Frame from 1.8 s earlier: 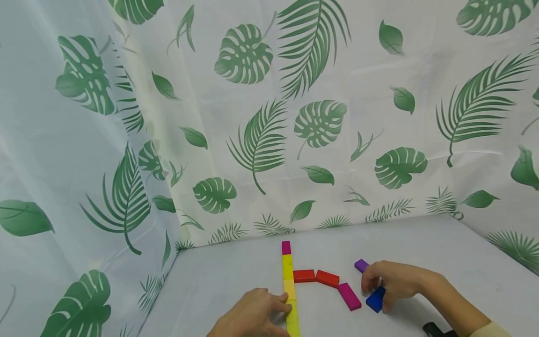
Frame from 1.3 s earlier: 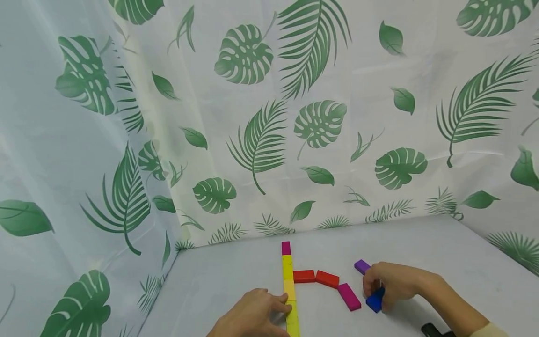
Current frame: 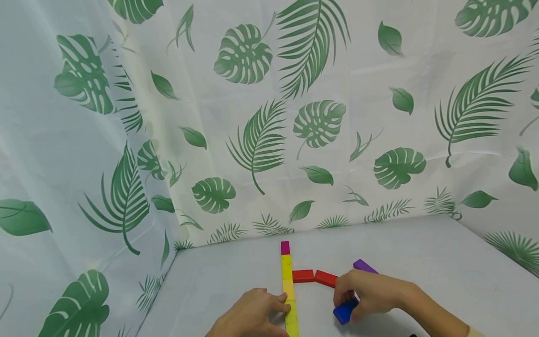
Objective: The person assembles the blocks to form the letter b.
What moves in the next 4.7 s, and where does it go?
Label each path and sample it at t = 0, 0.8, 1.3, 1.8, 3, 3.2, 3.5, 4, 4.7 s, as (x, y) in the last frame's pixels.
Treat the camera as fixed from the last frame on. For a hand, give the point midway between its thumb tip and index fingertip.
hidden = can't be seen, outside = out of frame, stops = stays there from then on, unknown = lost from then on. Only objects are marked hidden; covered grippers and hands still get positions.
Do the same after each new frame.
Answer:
blue block: (346, 311) (342, 326) (344, 325) stops
right hand: (348, 312) (347, 327) (349, 326) (348, 325) (347, 324) (346, 323) (339, 305) (335, 271) (346, 260)

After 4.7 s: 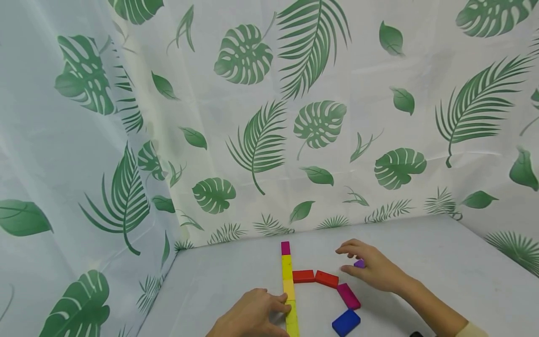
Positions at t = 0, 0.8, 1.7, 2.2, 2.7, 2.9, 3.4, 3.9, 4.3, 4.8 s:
purple block: (360, 265) (360, 265) (360, 265) (362, 267) (361, 270) (362, 271) (358, 266) (346, 267) (336, 278) (329, 283)
right hand: (346, 261) (354, 259) (359, 263) (365, 268) (365, 272) (366, 272) (362, 268) (350, 269) (339, 277) (334, 283)

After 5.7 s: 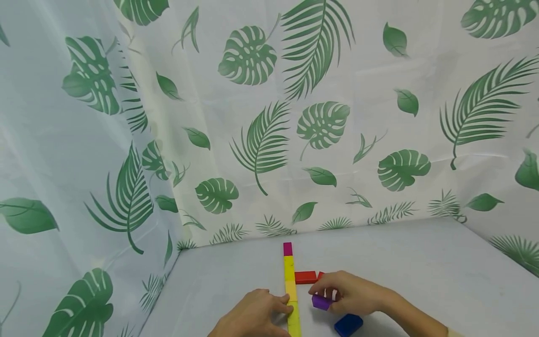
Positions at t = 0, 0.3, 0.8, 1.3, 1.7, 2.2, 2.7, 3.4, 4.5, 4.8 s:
purple block: (322, 302) (314, 308) (312, 323) (311, 328) (311, 329) stops
right hand: (325, 302) (319, 309) (316, 323) (319, 326) (319, 327) (318, 309) (343, 291) (357, 296) stops

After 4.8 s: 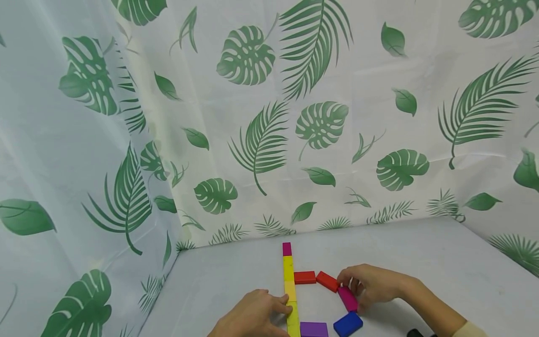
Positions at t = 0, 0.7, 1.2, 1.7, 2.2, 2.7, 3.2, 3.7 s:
right hand: (357, 297) (355, 298) (354, 309) (354, 323) (349, 324) stops

